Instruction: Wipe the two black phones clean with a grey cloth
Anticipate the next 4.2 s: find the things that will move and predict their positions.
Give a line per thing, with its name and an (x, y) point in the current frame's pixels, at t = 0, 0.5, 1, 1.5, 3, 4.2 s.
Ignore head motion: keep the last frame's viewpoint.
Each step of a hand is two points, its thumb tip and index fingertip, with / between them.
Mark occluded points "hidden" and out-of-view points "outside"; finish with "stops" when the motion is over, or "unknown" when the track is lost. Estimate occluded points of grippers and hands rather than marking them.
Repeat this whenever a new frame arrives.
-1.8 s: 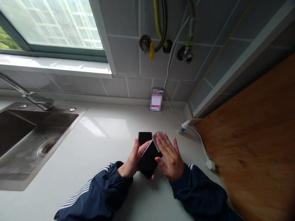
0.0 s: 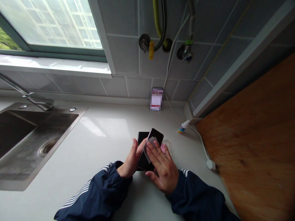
black phone with pale pink edge: (151, 150) (149, 151) (149, 152) (149, 153) (151, 153) (151, 159)
grey cloth: (151, 148) (158, 141) (158, 141) (159, 142) (153, 147) (158, 142)
left hand: (135, 138)/(153, 138) (138, 138)/(154, 135) (140, 138)/(154, 136) (141, 140)/(154, 137) (139, 140)/(154, 138) (143, 142)/(157, 141)
right hand: (146, 174)/(147, 149) (154, 161)/(156, 140) (155, 160)/(157, 140) (155, 159)/(158, 139) (148, 176)/(150, 148) (156, 165)/(156, 143)

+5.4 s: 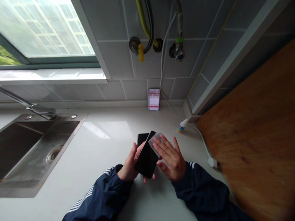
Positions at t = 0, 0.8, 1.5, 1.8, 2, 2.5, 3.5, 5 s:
black phone with pale pink edge: (148, 155) (149, 152) (148, 149) (144, 147) (151, 153) (150, 158) hidden (151, 159)
grey cloth: (157, 144) (154, 146) (148, 151) (143, 158) (148, 152) (156, 144) (141, 159) hidden
left hand: (136, 142)/(154, 139) (137, 145)/(148, 137) (133, 144)/(146, 137) (127, 140)/(142, 136) (137, 146)/(150, 141) (140, 150)/(152, 141) unknown
right hand: (158, 164)/(154, 145) (154, 169)/(152, 146) (147, 183)/(145, 155) (144, 193)/(140, 164) (147, 180)/(145, 154) (153, 170)/(154, 145) (140, 196)/(136, 166) unknown

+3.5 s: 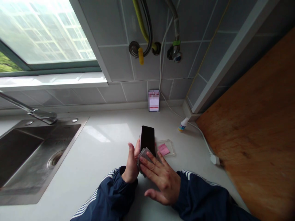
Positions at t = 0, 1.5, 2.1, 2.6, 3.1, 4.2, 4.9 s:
black phone with pale pink edge: hidden (154, 158) (154, 158) (154, 158) (150, 150) stops
grey cloth: (145, 158) hidden hidden (159, 141) (151, 150) (157, 145) (151, 151)

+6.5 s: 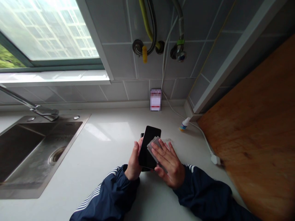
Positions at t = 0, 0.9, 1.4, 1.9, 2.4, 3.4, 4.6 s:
black phone with pale pink edge: (149, 147) (154, 152) (156, 158) (151, 146) (148, 144) (140, 139) (147, 143)
grey cloth: (155, 148) (163, 140) (162, 140) (147, 156) (146, 157) (151, 160) (158, 181)
left hand: (137, 140)/(150, 135) (142, 143)/(157, 140) (147, 145)/(159, 142) (134, 141)/(151, 137) (131, 138)/(147, 134) (123, 136)/(140, 129) (134, 140)/(148, 137)
right hand: (155, 169)/(152, 150) (159, 159)/(162, 139) (159, 162)/(160, 140) (145, 193)/(142, 162) (148, 179)/(142, 162) (160, 172)/(150, 165) (156, 161)/(155, 169)

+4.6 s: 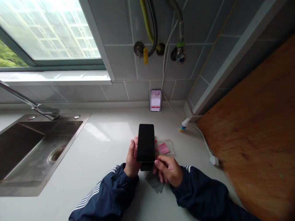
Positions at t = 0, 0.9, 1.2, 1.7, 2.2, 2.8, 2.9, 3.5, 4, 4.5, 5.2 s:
black phone with pale pink edge: (146, 142) (159, 143) (170, 146) (167, 146) stops
larger black phone: (147, 165) (147, 165) (147, 165) (147, 165) (147, 152) (147, 150) (146, 151) (147, 151) (148, 149) (140, 144) (141, 146)
grey cloth: (156, 180) (156, 180) (156, 180) (156, 180) (156, 180) (156, 180) (156, 180) (156, 179) (154, 182) (154, 174) (168, 159)
left hand: (134, 139)/(148, 136) (137, 136)/(138, 134) (145, 141)/(140, 135) (151, 148)/(140, 134) (150, 148)/(140, 134) (148, 144)/(142, 134) (148, 145)/(143, 136) (147, 143)/(144, 141) (145, 140)/(142, 137) (138, 136)/(146, 134) (131, 137)/(148, 135)
right hand: (155, 161)/(154, 169) (168, 155)/(170, 163) (178, 156)/(182, 162) (176, 154)/(178, 159) (175, 154)/(177, 156) (170, 167)/(168, 166) (164, 172)/(161, 168) (158, 173)/(156, 167) (158, 175)/(159, 175) (161, 174)/(163, 176) (177, 160)/(176, 163)

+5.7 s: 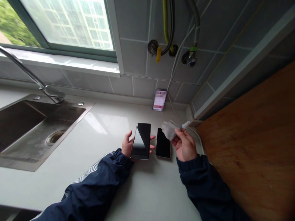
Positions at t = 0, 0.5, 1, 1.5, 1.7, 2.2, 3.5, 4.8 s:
larger black phone: (142, 141) (143, 145) (142, 142) (143, 153) (145, 149) (142, 153) (145, 149) (145, 146)
grey cloth: (170, 130) (149, 131) (141, 158) (156, 136) (145, 152) (154, 138) (137, 157) (139, 162)
left hand: (135, 130)/(149, 132) (138, 132)/(150, 133) (133, 128)/(150, 133) (140, 132)/(157, 139) (137, 131)/(154, 138) (138, 132)/(157, 140) (137, 133)/(154, 142) (144, 135)/(159, 145)
right hand: (175, 129)/(176, 129) (153, 138)/(148, 130) (145, 180)/(137, 160) (156, 149)/(155, 135) (145, 178)/(140, 156) (154, 151)/(152, 138) (136, 187)/(134, 161) (138, 184)/(135, 170)

